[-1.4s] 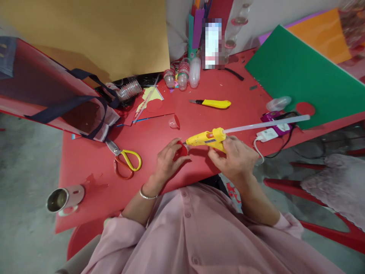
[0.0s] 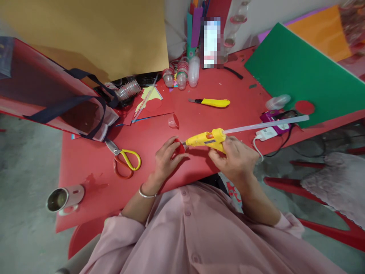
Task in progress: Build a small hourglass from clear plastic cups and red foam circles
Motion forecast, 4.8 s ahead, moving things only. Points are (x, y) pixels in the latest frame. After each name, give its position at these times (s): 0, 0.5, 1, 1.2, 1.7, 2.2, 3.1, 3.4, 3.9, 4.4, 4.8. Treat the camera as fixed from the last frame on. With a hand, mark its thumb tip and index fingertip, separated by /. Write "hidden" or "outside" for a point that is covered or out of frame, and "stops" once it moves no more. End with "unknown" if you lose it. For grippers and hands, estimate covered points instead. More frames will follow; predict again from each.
yellow hot glue gun: (208, 139) (209, 141) (209, 143) (211, 142) (210, 143) (210, 143) (211, 128) stops
small clear cup with red foam base: (181, 148) (181, 148) (180, 147) (180, 147) (180, 146) (180, 146) (182, 144) (182, 143) (192, 115) stops
left hand: (188, 156)/(180, 144) (188, 155)/(180, 144) (186, 154)/(178, 142) (186, 154)/(178, 142) (186, 154)/(179, 142) (186, 154)/(179, 141) (184, 156)/(170, 134) (184, 159)/(167, 131) (173, 150)/(158, 130) (178, 152)/(165, 132) (180, 155)/(167, 133)
right hand: (219, 147)/(219, 141) (219, 148)/(219, 141) (220, 151)/(218, 144) (221, 150)/(221, 143) (219, 150)/(219, 143) (219, 150)/(218, 142) (199, 146)/(196, 137) (182, 149)/(179, 136) (190, 119)/(190, 115) (190, 120)/(188, 115) (190, 119)/(188, 113)

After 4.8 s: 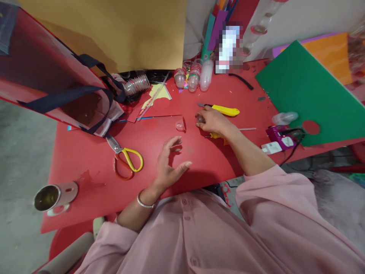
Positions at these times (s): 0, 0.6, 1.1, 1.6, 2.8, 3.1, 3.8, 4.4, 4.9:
left hand: (190, 163)/(178, 138) (193, 165)/(182, 139) (182, 151)/(187, 146) (194, 132)/(200, 129) (196, 128)/(200, 129) (196, 128)/(200, 129) (197, 128)/(201, 129) (195, 129)/(199, 126) (192, 121)/(189, 120)
right hand: (198, 124)/(196, 117) (199, 121)/(198, 120) (202, 122)/(200, 119) (207, 121)/(204, 120) (207, 117)/(201, 116) (209, 116)/(203, 118) (207, 116)/(204, 119) (207, 116)/(203, 116) (207, 116)/(203, 116)

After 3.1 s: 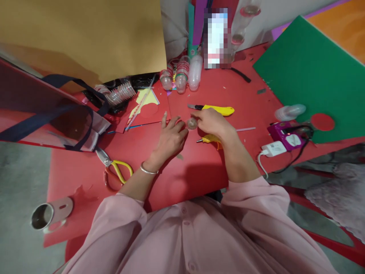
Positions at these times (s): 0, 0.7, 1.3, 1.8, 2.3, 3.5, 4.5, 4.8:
left hand: (185, 134)/(190, 133) (185, 134)/(191, 134) (184, 134)/(189, 131) (180, 126)/(177, 125) (177, 124)/(178, 126) (179, 125)/(180, 126) (180, 131)/(181, 130) (176, 126)/(176, 120)

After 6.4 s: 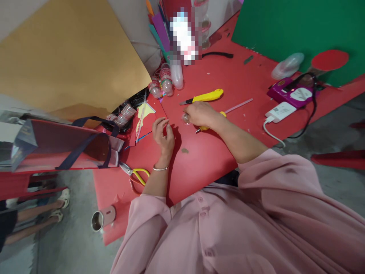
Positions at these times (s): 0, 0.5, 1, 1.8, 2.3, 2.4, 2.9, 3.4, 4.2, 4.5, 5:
left hand: (167, 125)/(169, 121) (167, 125)/(169, 121) (161, 124)/(165, 120) (158, 124)/(164, 122) (160, 124)/(165, 121) (160, 124)/(165, 121) (162, 123)/(167, 121) (147, 121)/(151, 122) (163, 132)/(161, 125) (155, 129)/(154, 127) (154, 121)/(149, 118)

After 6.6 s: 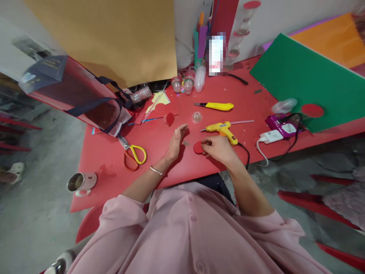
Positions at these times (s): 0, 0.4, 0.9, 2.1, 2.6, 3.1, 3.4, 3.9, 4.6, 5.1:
red foam circle: (198, 148) (193, 147) (192, 146) (153, 127) (123, 120) (132, 118) (195, 150) (216, 183) (217, 183) (220, 180)
left hand: (175, 130)/(188, 126) (178, 130)/(191, 127) (177, 128)/(191, 127) (100, 126)/(121, 118) (86, 127)/(106, 120) (100, 124)/(115, 115) (146, 128)/(162, 124) (193, 144)/(198, 133) (200, 150)/(201, 137) (229, 188)/(223, 156)
right hand: (204, 146)/(200, 148) (200, 145)/(195, 146) (196, 143)/(192, 143) (153, 122)/(151, 123) (124, 115)/(121, 117) (142, 117)/(141, 120) (197, 148)/(195, 148) (221, 183)/(218, 180) (222, 184)/(220, 182) (225, 180)/(222, 178)

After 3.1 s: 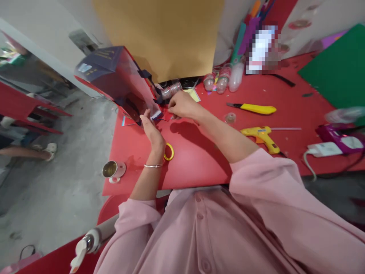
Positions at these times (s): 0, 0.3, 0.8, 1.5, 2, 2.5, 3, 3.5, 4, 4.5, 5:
red foam circle: (167, 114) (230, 154) (251, 194) (251, 193) (253, 190) (249, 188) (254, 189) (259, 190) (258, 188) (256, 188) (255, 188)
left hand: (139, 117)/(150, 110) (184, 125)/(197, 123) (232, 147)/(235, 136) (243, 155)/(238, 141) (272, 202)/(260, 165) (259, 172)/(261, 159) (268, 173)/(276, 169) (279, 189)/(288, 182) (281, 187)/(287, 177) (245, 154)/(260, 156) (267, 177)/(280, 175)
right hand: (178, 114)/(177, 117) (233, 152)/(230, 152) (257, 193)/(252, 190) (256, 195)/(252, 192) (259, 191)/(254, 188) (255, 190)/(254, 185) (258, 190)/(260, 188) (261, 190)/(262, 188) (261, 189)/(261, 187) stops

